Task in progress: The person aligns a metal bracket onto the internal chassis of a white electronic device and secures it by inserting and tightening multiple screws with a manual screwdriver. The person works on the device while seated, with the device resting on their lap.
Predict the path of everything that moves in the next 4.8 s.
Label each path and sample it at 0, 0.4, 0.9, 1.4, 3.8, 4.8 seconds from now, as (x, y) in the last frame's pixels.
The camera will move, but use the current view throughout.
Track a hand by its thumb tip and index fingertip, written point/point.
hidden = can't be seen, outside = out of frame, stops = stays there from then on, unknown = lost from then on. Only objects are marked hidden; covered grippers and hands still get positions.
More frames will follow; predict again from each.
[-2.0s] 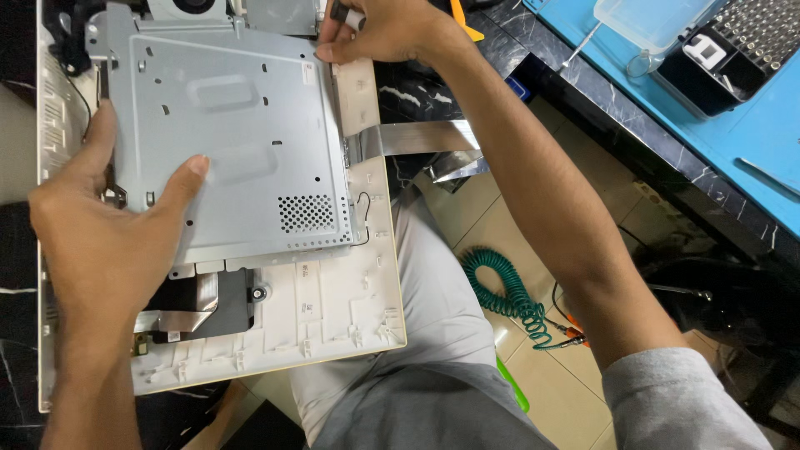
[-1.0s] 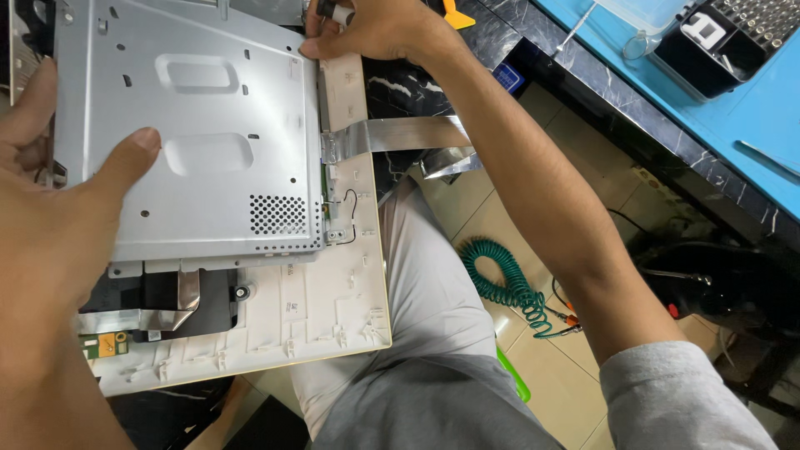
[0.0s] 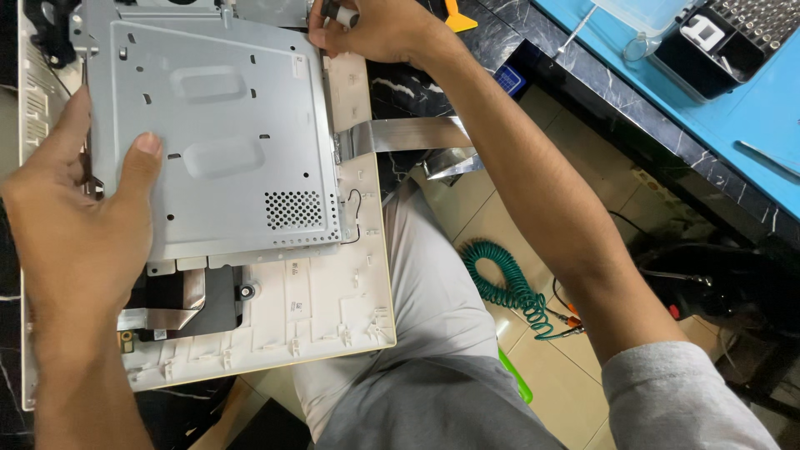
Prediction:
silver metal bracket plate: (212, 138) (207, 130) (207, 127) (208, 128) (209, 119) (212, 111)
left hand: (145, 138)/(126, 73) (140, 124)/(83, 66) (127, 123)/(71, 77) (142, 125)/(74, 80) (248, 154)/(70, 64) (208, 119)/(63, 62)
right hand: (321, 34)/(316, 38) (317, 28)/(318, 33) (327, 26)/(318, 34) (309, 38)/(321, 32) (308, 89)/(350, 57) unknown

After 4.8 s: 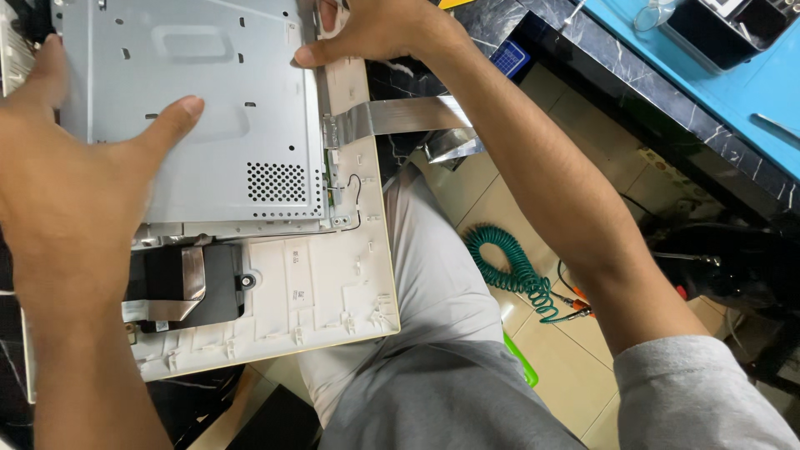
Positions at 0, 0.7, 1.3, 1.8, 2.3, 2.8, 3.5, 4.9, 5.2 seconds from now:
silver metal bracket plate: (200, 96) (204, 103) (207, 108) (213, 111) (211, 115) (211, 107) (211, 109) (212, 119) (204, 115)
left hand: (196, 105)/(40, 47) (198, 110)/(59, 74) (207, 129)/(93, 105) (215, 134)/(92, 105) (221, 132)/(103, 110) (257, 154)/(87, 99) (340, 167)/(135, 63) (335, 153)/(161, 53) (338, 140)/(149, 47)

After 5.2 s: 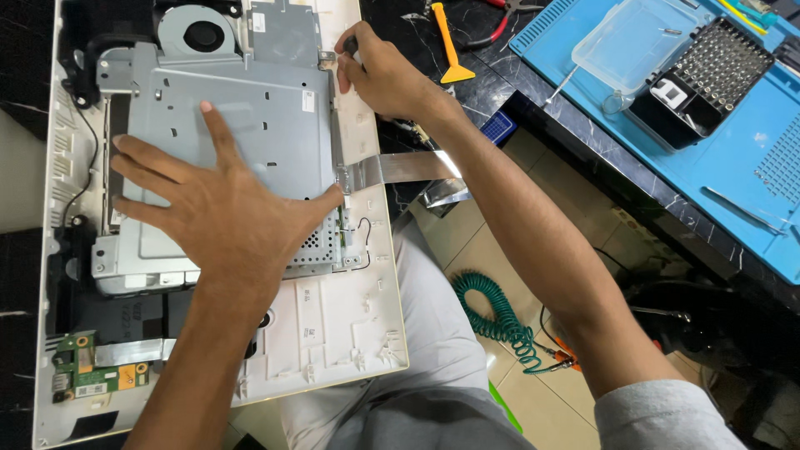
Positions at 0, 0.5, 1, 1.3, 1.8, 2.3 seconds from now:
left hand: (354, 188)/(198, 100) (363, 178)/(213, 85) (366, 181)/(209, 77) (361, 181)/(205, 90) (362, 181)/(203, 92) (311, 157)/(129, 86)
right hand: (342, 54)/(340, 54) (319, 94)/(335, 62) (320, 82)/(333, 69) (319, 81)/(333, 71) (317, 84)/(328, 71) (316, 80)/(336, 72)

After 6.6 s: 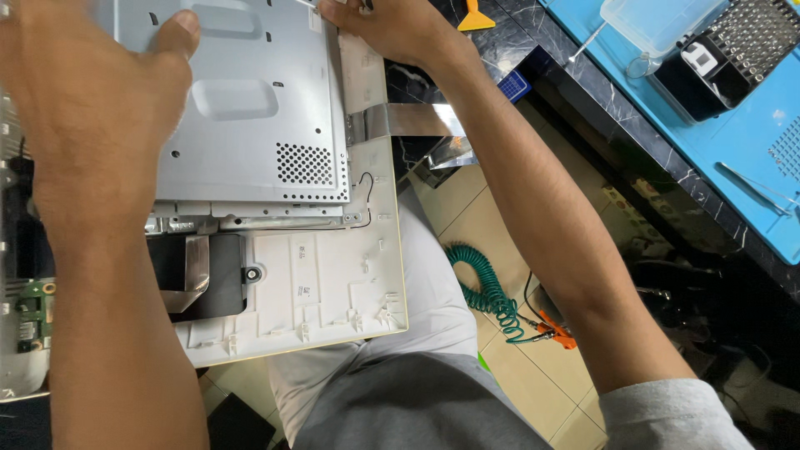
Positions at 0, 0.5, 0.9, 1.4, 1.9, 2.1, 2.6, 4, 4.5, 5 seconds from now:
silver metal bracket plate: (229, 75) (227, 75) (226, 81) (233, 84) (233, 84) (232, 84) (230, 74) (239, 52) (226, 60) (223, 76)
black and grey precision screwdriver: (366, 5) (365, 2) outside outside outside outside outside outside outside outside
left hand: (193, 16)/outside (189, 22)/outside (185, 34)/(108, 5) (197, 45)/(106, 13) (195, 52)/(111, 25) (196, 55)/(118, 38) (193, 34)/outside outside unknown

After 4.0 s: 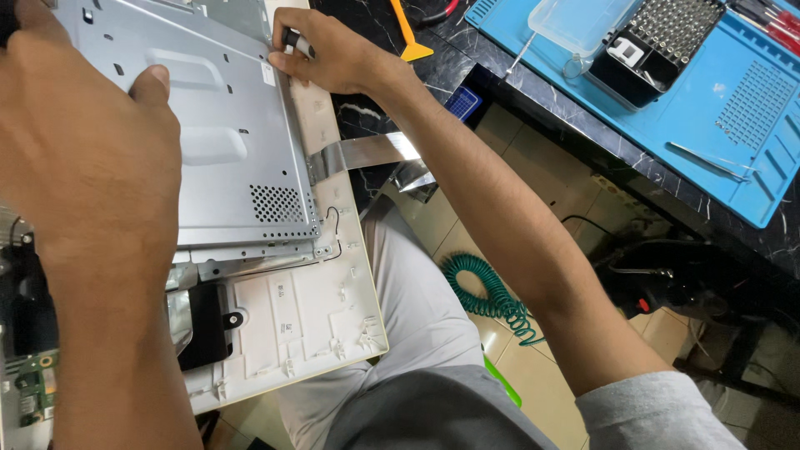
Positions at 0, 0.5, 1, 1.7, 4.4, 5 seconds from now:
silver metal bracket plate: (188, 122) (182, 130) (181, 145) (190, 154) (192, 164) (194, 165)
right hand: (267, 59)/(281, 55) (266, 61)/(280, 54) (260, 63)/(279, 59) (261, 62)/(279, 57) (269, 55)/(283, 50) (261, 43)/(263, 40)

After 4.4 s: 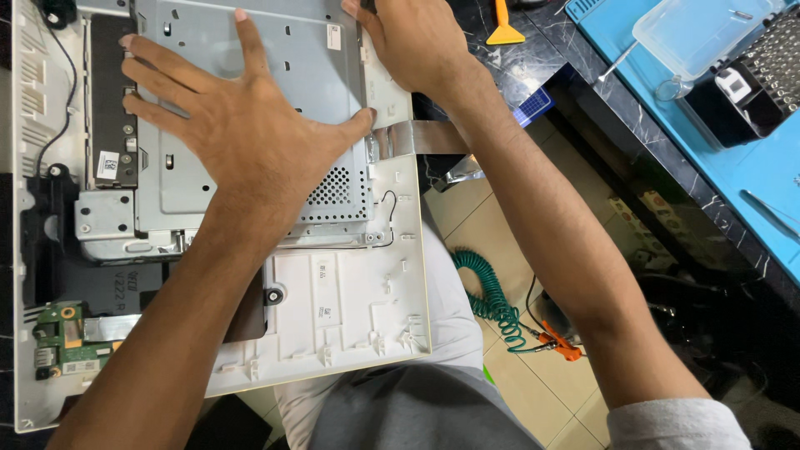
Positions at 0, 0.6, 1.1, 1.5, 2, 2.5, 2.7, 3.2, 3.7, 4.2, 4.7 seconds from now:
silver metal bracket plate: (250, 110) (259, 114) (261, 96) (242, 101) (235, 126) (176, 163) (154, 186) stops
black and grey precision screwdriver: hidden outside outside outside (434, 34) (237, 5) (231, 74) (246, 145) (406, 88) (374, 109) (358, 124)
white all-in-one computer chassis: (222, 144) (222, 144) (222, 144) (206, 144) (193, 173) (128, 208) (116, 234) stops
left hand: (376, 116)/(232, 6) (346, 104)/(225, 18) (343, 191)/(226, 120) (432, 211)/(309, 157) (408, 288)/(316, 190) (302, 344)/(170, 223) (144, 259)/(7, 157) (108, 283)/(57, 226) (304, 214)/(283, 143) (316, 179)/(221, 58) (310, 178)/(219, 59)
right hand: (352, 3)/(367, 1) outside outside outside (411, 40)/(431, 36) outside outside (369, 54)/(348, 41) (447, 53)/(464, 13) (404, 90)/(411, 70) (371, 118)/(370, 103)

